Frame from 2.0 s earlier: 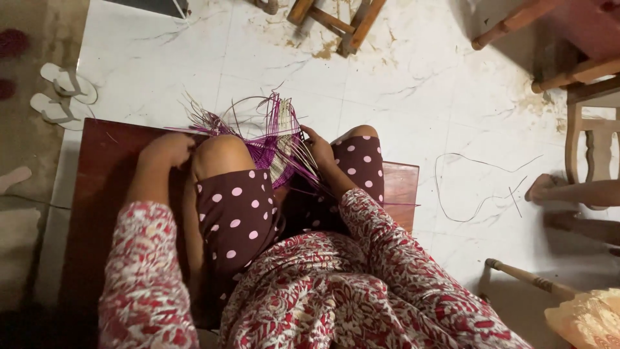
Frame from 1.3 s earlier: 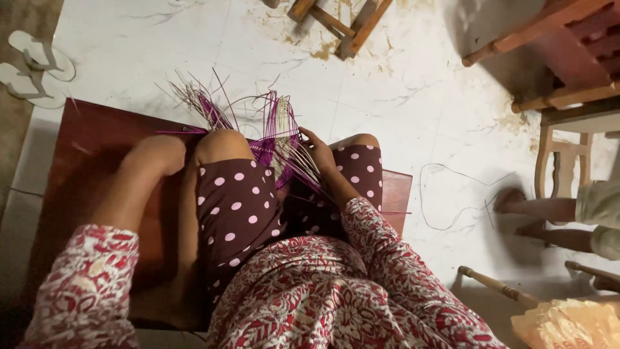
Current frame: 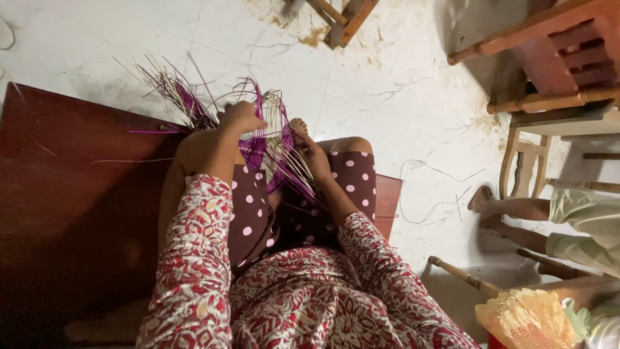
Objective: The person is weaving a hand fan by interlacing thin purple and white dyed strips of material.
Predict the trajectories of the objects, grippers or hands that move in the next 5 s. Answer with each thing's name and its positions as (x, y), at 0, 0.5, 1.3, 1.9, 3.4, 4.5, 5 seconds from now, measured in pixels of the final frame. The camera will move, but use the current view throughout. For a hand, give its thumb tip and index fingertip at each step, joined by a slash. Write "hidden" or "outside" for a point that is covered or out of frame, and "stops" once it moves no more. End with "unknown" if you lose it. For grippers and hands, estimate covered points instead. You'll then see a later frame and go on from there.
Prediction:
partly woven purple and white hand fan: (271, 150) (272, 149) (271, 151) (269, 150) (265, 147) (272, 138) (270, 138)
left hand: (268, 128)/(256, 122) (282, 128)/(267, 126) (264, 97)/(254, 111) (263, 136)/(249, 132) (243, 130)/(241, 131) (237, 129)/(250, 133) (250, 140)/(250, 137)
right hand: (297, 148)/(293, 128) (295, 149)/(293, 129) (295, 148)/(293, 128) (294, 149)/(293, 129) (295, 148)/(290, 128) (239, 135)/(240, 133) (232, 139)/(233, 137)

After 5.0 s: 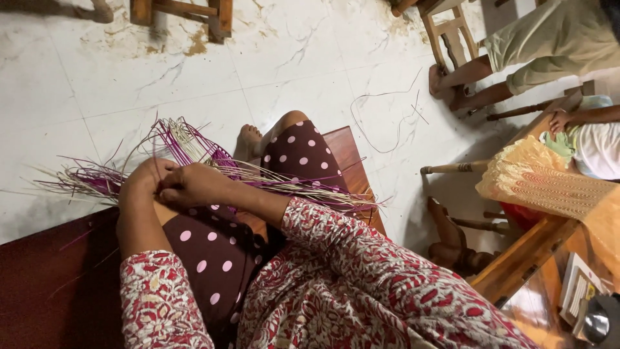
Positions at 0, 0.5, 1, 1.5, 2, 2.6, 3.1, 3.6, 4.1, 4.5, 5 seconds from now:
partly woven purple and white hand fan: (199, 171) (204, 173) (198, 172) (198, 176) (198, 174) (200, 178) (203, 178) (206, 182) (197, 180) stops
left hand: (184, 182)/(185, 180) (176, 169)/(175, 168) (176, 169)/(176, 170) (170, 174)/(172, 174) (175, 169)/(175, 170) (176, 173)/(176, 174) (182, 177)/(177, 179) (170, 178)/(174, 179) (175, 178)/(181, 181) (172, 183)/(175, 183) (171, 178)/(173, 180)
right hand: (158, 197)/(160, 194) (185, 179)/(189, 169) (188, 179)/(197, 176) (172, 165)/(180, 161) (183, 188)/(197, 177) (176, 175)/(183, 168) (189, 183)/(196, 177) (175, 162)/(181, 168) (184, 197)/(186, 192) (177, 194)/(187, 193) (181, 180)/(189, 179)

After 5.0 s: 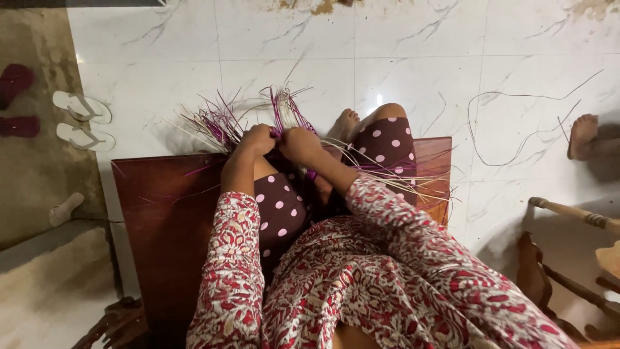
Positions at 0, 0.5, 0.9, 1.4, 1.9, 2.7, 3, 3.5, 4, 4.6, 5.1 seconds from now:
left hand: (272, 141)/(273, 142) (274, 144)/(275, 144) (278, 142)/(278, 144) (278, 144)/(274, 144) (276, 141)/(276, 142) (279, 140)/(277, 142) (278, 142)/(280, 143) (281, 138)/(282, 141) (281, 138)/(281, 140) (284, 140)/(284, 140) (284, 142)/(285, 140)
right hand: (279, 146)/(285, 146) (269, 125)/(277, 129) (275, 155)/(286, 154) (283, 144)/(291, 147) (280, 152)/(290, 147) (285, 134)/(290, 133) (293, 146)/(303, 149) (284, 139)/(292, 136) (291, 149)/(292, 140) (290, 141)/(295, 139) (290, 137)/(298, 141)

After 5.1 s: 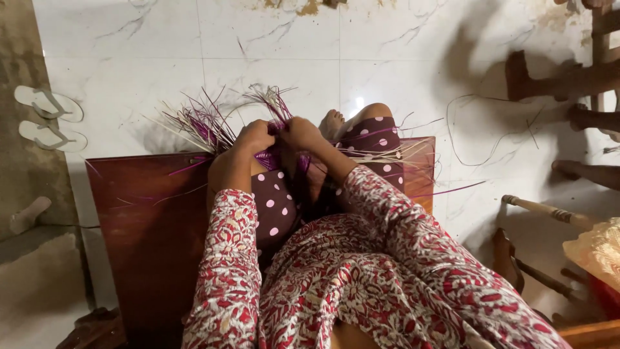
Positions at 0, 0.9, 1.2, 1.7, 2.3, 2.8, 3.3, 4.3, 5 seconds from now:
right hand: (279, 135)/(287, 139) (276, 134)/(282, 135) (282, 131)/(286, 127) (282, 123)/(287, 119) (279, 129)/(288, 127) (282, 142)/(287, 135) (283, 130)/(288, 129) (281, 131)/(288, 127) (278, 125)/(283, 124)

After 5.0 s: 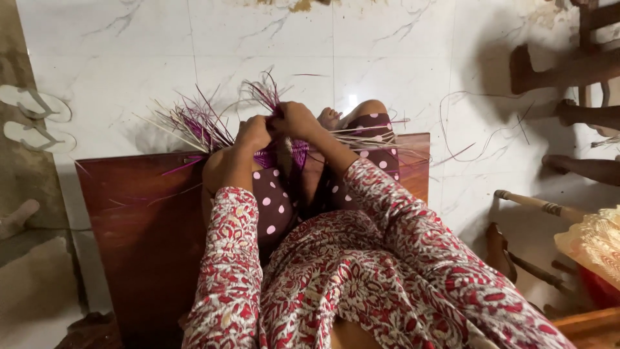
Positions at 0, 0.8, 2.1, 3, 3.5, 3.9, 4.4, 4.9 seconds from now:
left hand: (267, 134)/(272, 132) (271, 136)/(279, 136) (271, 132)/(277, 135) (274, 132)/(279, 134) (273, 133)/(280, 134) (276, 131)/(281, 131) stops
right hand: (273, 123)/(278, 122) (274, 129)/(280, 134) (282, 134)/(287, 131) (280, 138)/(288, 133) (286, 129)/(291, 131) (288, 129)/(292, 122) (290, 129)/(298, 134) (288, 125)/(291, 115)

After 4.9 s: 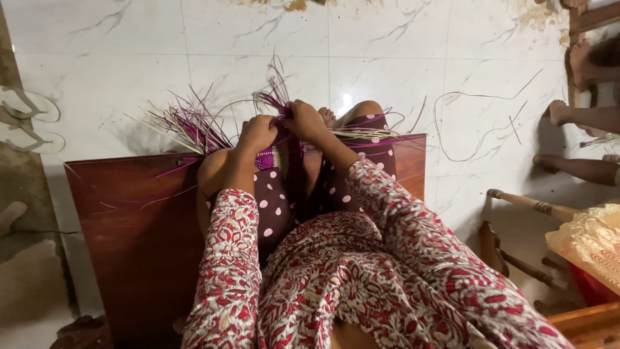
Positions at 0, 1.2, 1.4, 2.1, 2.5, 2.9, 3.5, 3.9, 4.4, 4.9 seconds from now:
left hand: (275, 128)/(278, 133) (276, 131)/(281, 134) (271, 133)/(276, 133) (280, 129)/(281, 132) (279, 127)/(281, 128) (279, 127)/(281, 131) (276, 124)/(281, 125) (275, 122)/(282, 116) (271, 99)/(272, 97) (268, 90)/(268, 91)
right hand: (284, 125)/(288, 116) (286, 127)/(294, 130) (282, 122)/(285, 120) (293, 131)/(295, 129) (289, 121)/(292, 114) (289, 128)/(297, 125) (290, 121)/(291, 110) (283, 128)/(296, 128) (301, 146)/(298, 139) (281, 130)/(294, 120)

